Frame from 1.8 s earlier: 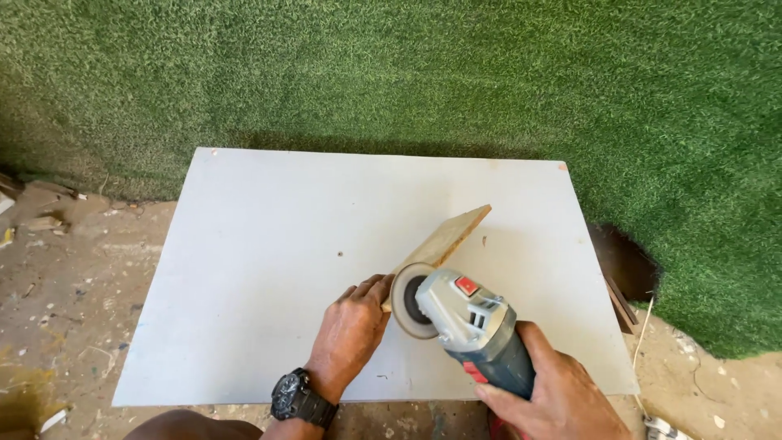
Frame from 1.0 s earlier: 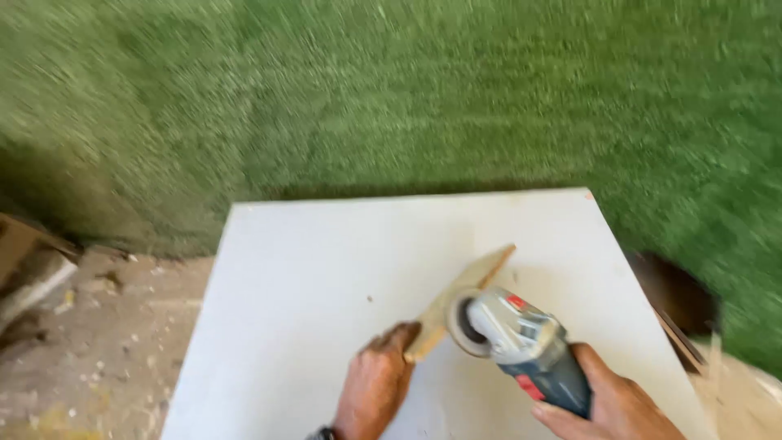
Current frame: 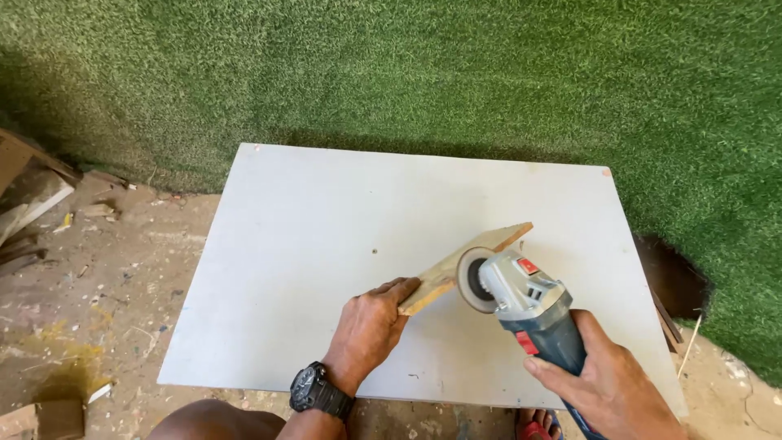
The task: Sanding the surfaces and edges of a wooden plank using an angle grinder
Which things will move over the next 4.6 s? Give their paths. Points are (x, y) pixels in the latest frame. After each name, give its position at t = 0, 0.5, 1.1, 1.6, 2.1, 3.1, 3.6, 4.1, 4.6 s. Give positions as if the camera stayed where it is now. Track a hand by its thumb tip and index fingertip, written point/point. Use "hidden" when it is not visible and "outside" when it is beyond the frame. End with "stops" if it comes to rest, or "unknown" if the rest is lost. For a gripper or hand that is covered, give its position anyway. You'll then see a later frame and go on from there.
wooden plank: (462, 265) (464, 268) (462, 267) (456, 268) (453, 267) (448, 266) (445, 267) stops
blue and silver angle grinder: (546, 332) (567, 314) (563, 320) (549, 324) (567, 304) (550, 317) (589, 294) (584, 295) (558, 314)
left hand: (400, 313)/(418, 278) (394, 318)/(418, 280) (394, 316)/(416, 280) (392, 316)/(413, 283) (384, 318)/(409, 282) (378, 318)/(404, 279) (391, 311)/(400, 289) (396, 314)/(410, 281) (377, 320)/(409, 279)
right hand: (531, 364)/(549, 318) (546, 341)/(573, 319) (543, 347)/(571, 322) (525, 354)/(548, 317) (546, 328)/(573, 320) (529, 346)/(556, 322) (564, 310)/(595, 309) (561, 314)/(591, 306) (538, 341)/(566, 325)

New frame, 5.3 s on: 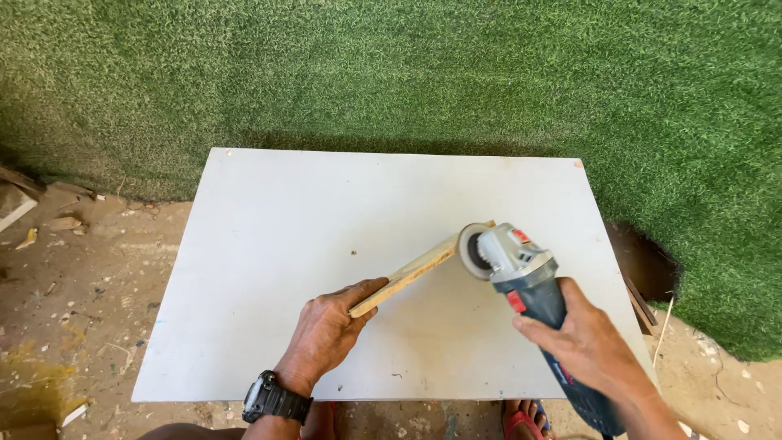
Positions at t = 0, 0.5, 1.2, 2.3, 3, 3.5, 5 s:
blue and silver angle grinder: (539, 297) (556, 283) (545, 290) (517, 313) (549, 284) (541, 287) (515, 317)
right hand: (517, 322)/(539, 304) (533, 301)/(558, 292) (522, 309)/(546, 294) (499, 343)/(523, 316) (528, 303)/(555, 297) (521, 309)/(547, 303) (493, 348)/(515, 308)

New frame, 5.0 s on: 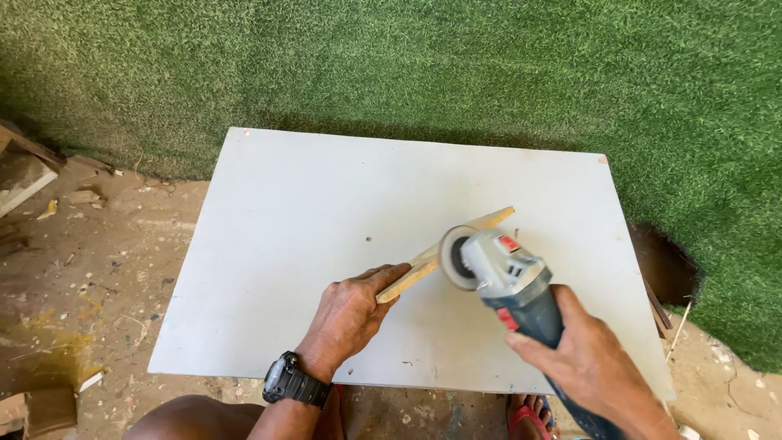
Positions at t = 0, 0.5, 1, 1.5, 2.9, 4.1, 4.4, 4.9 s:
wooden plank: (436, 257) (440, 252) (436, 254) (427, 247) (404, 232) (465, 243) (477, 247) (480, 252)
blue and silver angle grinder: (533, 312) (555, 285) (557, 283) (615, 272) (629, 274) (577, 287) (566, 304) (574, 294)
left hand: (384, 302)/(408, 262) (381, 304)/(405, 264) (372, 305)/(401, 265) (385, 294)/(386, 261) (376, 277)/(370, 245) (425, 302)/(428, 290) (437, 314)/(435, 288) (425, 320)/(435, 290)
right hand: (510, 342)/(533, 303) (533, 308)/(557, 296) (535, 305)/(561, 293) (587, 284)/(606, 261) (608, 283)/(616, 275) (558, 318)/(585, 285) (546, 335)/(577, 303) (554, 324)/(587, 297)

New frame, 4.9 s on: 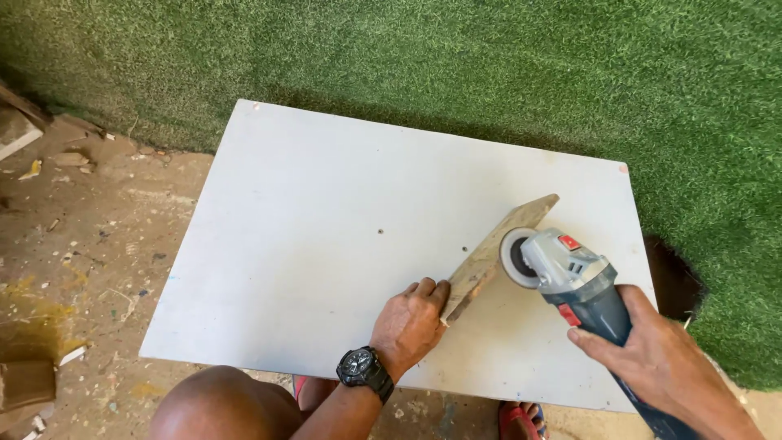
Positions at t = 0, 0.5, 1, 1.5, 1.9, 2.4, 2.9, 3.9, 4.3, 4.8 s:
wooden plank: (495, 254) (493, 248) (491, 255) (487, 253) (486, 249) (483, 254) (481, 260) stops
blue and silver angle grinder: (596, 308) (576, 321) (588, 307) (594, 296) (566, 322) (572, 313) (613, 273) (604, 280) (622, 268) (608, 273)
left hand: (432, 320)/(444, 289) (429, 322)/(442, 291) (427, 322)/(439, 295) (433, 323)/(437, 294) (429, 323)/(435, 294) stops
right hand: (574, 338)/(608, 312) (556, 356)/(594, 332) (568, 339)/(599, 305) (570, 324)/(610, 296) (547, 355)/(583, 323) (551, 345)/(583, 317) (589, 299)/(626, 276) (581, 306)/(613, 276) (595, 288)/(636, 265) (585, 299)/(618, 273)

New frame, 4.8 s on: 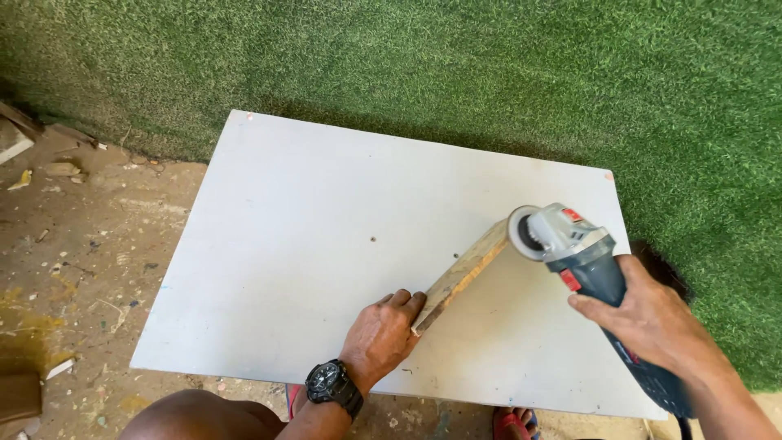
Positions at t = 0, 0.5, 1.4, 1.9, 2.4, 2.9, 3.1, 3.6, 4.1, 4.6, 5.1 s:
blue and silver angle grinder: (594, 276) (588, 282) (648, 273) (610, 274) (601, 277) (582, 293) (602, 276) (577, 296) (557, 310) (572, 303) (568, 302)
right hand: (573, 302)/(604, 276) (567, 310)/(599, 285) (624, 290)/(658, 285) (587, 299)/(622, 284) (579, 301)/(613, 276) (563, 323)/(598, 298) (582, 299)/(617, 279) (557, 326)/(594, 305) (537, 343)/(568, 311) (552, 334)/(589, 305) (548, 333)/(581, 302)

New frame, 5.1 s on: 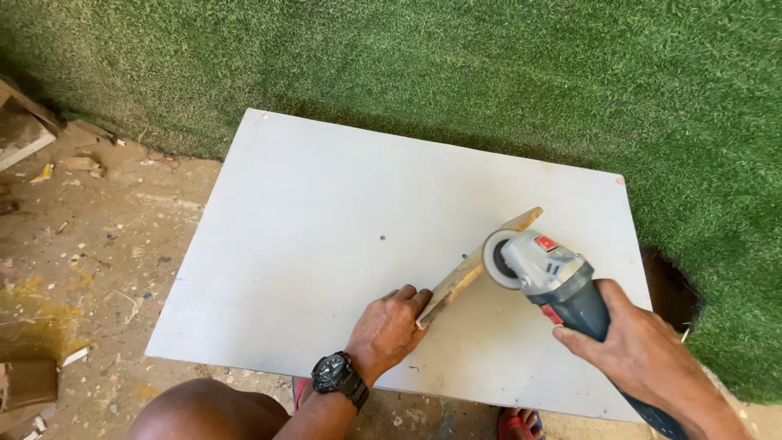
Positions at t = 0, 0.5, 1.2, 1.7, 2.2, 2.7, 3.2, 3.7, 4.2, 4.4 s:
wooden plank: (475, 264) (476, 263) (473, 266) (474, 266) (472, 266) (461, 256) (448, 258) (488, 227) (441, 217) (429, 220)
blue and silver angle grinder: (575, 304) (557, 325) (577, 298) (612, 267) (595, 279) (704, 272) outside (703, 338) (739, 351) (739, 349)
left hand: (425, 325)/(427, 296) (425, 324)/(427, 297) (424, 323)/(426, 294) (416, 330)/(424, 300) (417, 326)/(425, 298) (422, 296)/(416, 294) (406, 265)/(402, 252) (460, 239)/(460, 227) (429, 224)/(403, 213) (481, 259)/(439, 217)
right hand: (555, 334)/(589, 305) (539, 357)/(568, 324) (556, 326)/(583, 297) (587, 288)/(621, 271) (573, 303)/(606, 287) (674, 278)/(685, 266) (768, 355)/(742, 322) (697, 351)/(670, 321) (743, 363)/(708, 310) (739, 364)/(701, 333)

